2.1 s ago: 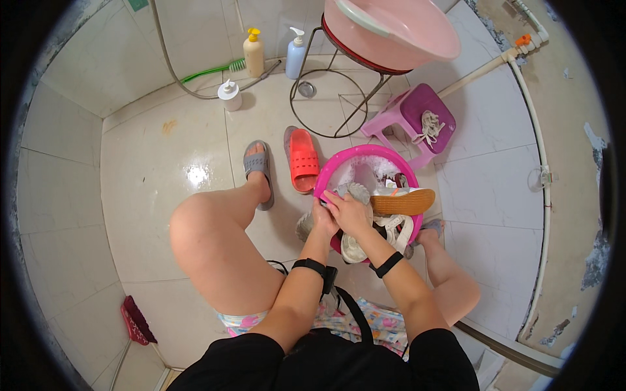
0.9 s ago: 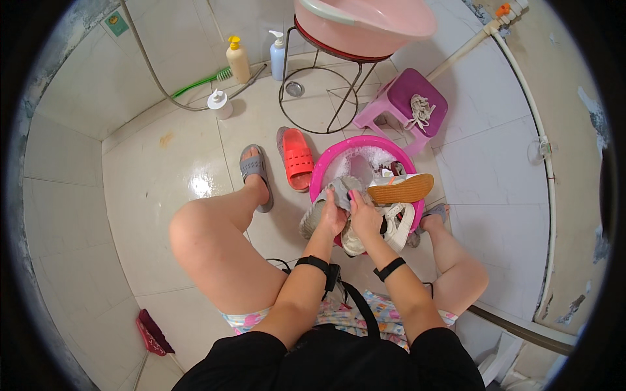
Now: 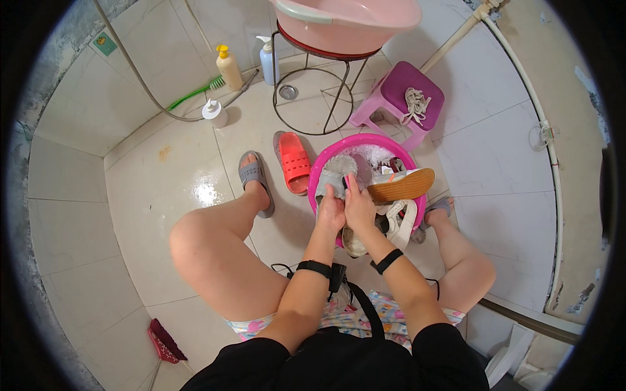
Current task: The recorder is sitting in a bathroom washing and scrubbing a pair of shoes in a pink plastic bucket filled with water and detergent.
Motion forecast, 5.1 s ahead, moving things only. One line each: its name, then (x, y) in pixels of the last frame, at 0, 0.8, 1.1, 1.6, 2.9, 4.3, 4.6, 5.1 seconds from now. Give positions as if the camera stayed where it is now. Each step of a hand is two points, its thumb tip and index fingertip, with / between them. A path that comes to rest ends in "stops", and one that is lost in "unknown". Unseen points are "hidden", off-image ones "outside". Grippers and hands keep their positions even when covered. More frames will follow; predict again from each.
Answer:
light grey slipper: (335, 182) (317, 185) (308, 184) (315, 183) (318, 182) (325, 184) (314, 185) (319, 184)
pink scrubbing brush: (347, 181) (334, 172) (316, 200) (321, 195) (331, 176) hidden (331, 176) (338, 166)
left hand: (327, 185)/(345, 182) (316, 185)/(320, 184) (302, 190)/(311, 190) (310, 187)/(321, 186) (316, 187)/(333, 187) (317, 186)/(330, 180) (306, 189)/(320, 183) (311, 188)/(326, 181)
right hand: (347, 192)/(352, 175) (332, 183)/(338, 165) (320, 210)/(322, 190) (326, 203)/(331, 181) (328, 189)/(335, 172) (362, 175)/(365, 168) (331, 185)/(335, 170) (339, 175)/(345, 160)

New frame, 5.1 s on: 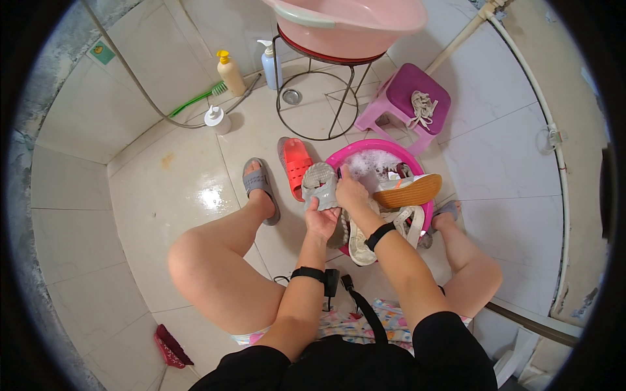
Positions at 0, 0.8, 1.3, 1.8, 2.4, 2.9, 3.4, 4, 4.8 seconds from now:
light grey slipper: (321, 192) (316, 194) (313, 194) (317, 192) (311, 193) (318, 193) (333, 186) (344, 197) hidden
pink scrubbing brush: (340, 173) (332, 178) (327, 182) (335, 179) (324, 176) (326, 180) hidden hidden hidden
sneaker with brown rubber sole: (408, 191) (408, 191) (408, 191) (408, 191) (408, 191) (408, 191) (409, 191) (430, 205) hidden
left hand: (313, 197)/(328, 188) (307, 199)/(321, 190) (306, 199)/(319, 190) (309, 198)/(323, 189) (305, 200)/(318, 190) (311, 197)/(323, 189) (327, 189)/(336, 187) (363, 191)/(359, 188) (494, 137)/(489, 145)
right hand: (342, 182)/(347, 167) (340, 184)/(339, 180) (330, 189)/(333, 174) (339, 184)/(341, 173) (327, 186)/(330, 170) (331, 193)/(332, 174) (373, 200)/(372, 201) (413, 200)/(416, 195) (549, 128)/(550, 126)

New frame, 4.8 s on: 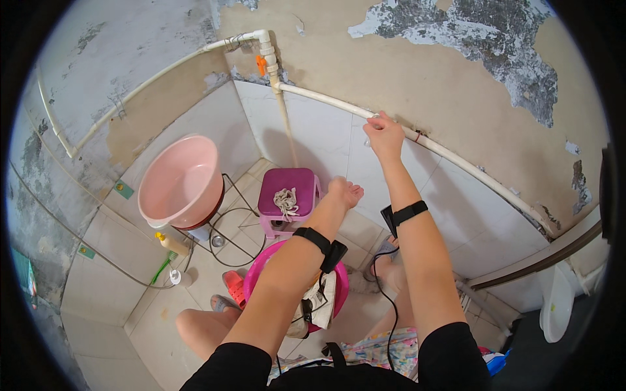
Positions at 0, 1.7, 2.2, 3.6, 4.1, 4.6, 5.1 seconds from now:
left hand: (343, 179)/(351, 184) (351, 154)/(368, 155) (373, 161)/(369, 166) (374, 157)/(368, 165) (295, 204)/(299, 206) (263, 269)/(258, 260) (212, 270)/(219, 252)
right hand: (368, 127)/(371, 122) (357, 152)/(357, 157) (377, 165)/(365, 159) (389, 127)/(386, 141) (357, 134)/(347, 139) (299, 261)/(300, 250) (293, 252)/(288, 232)

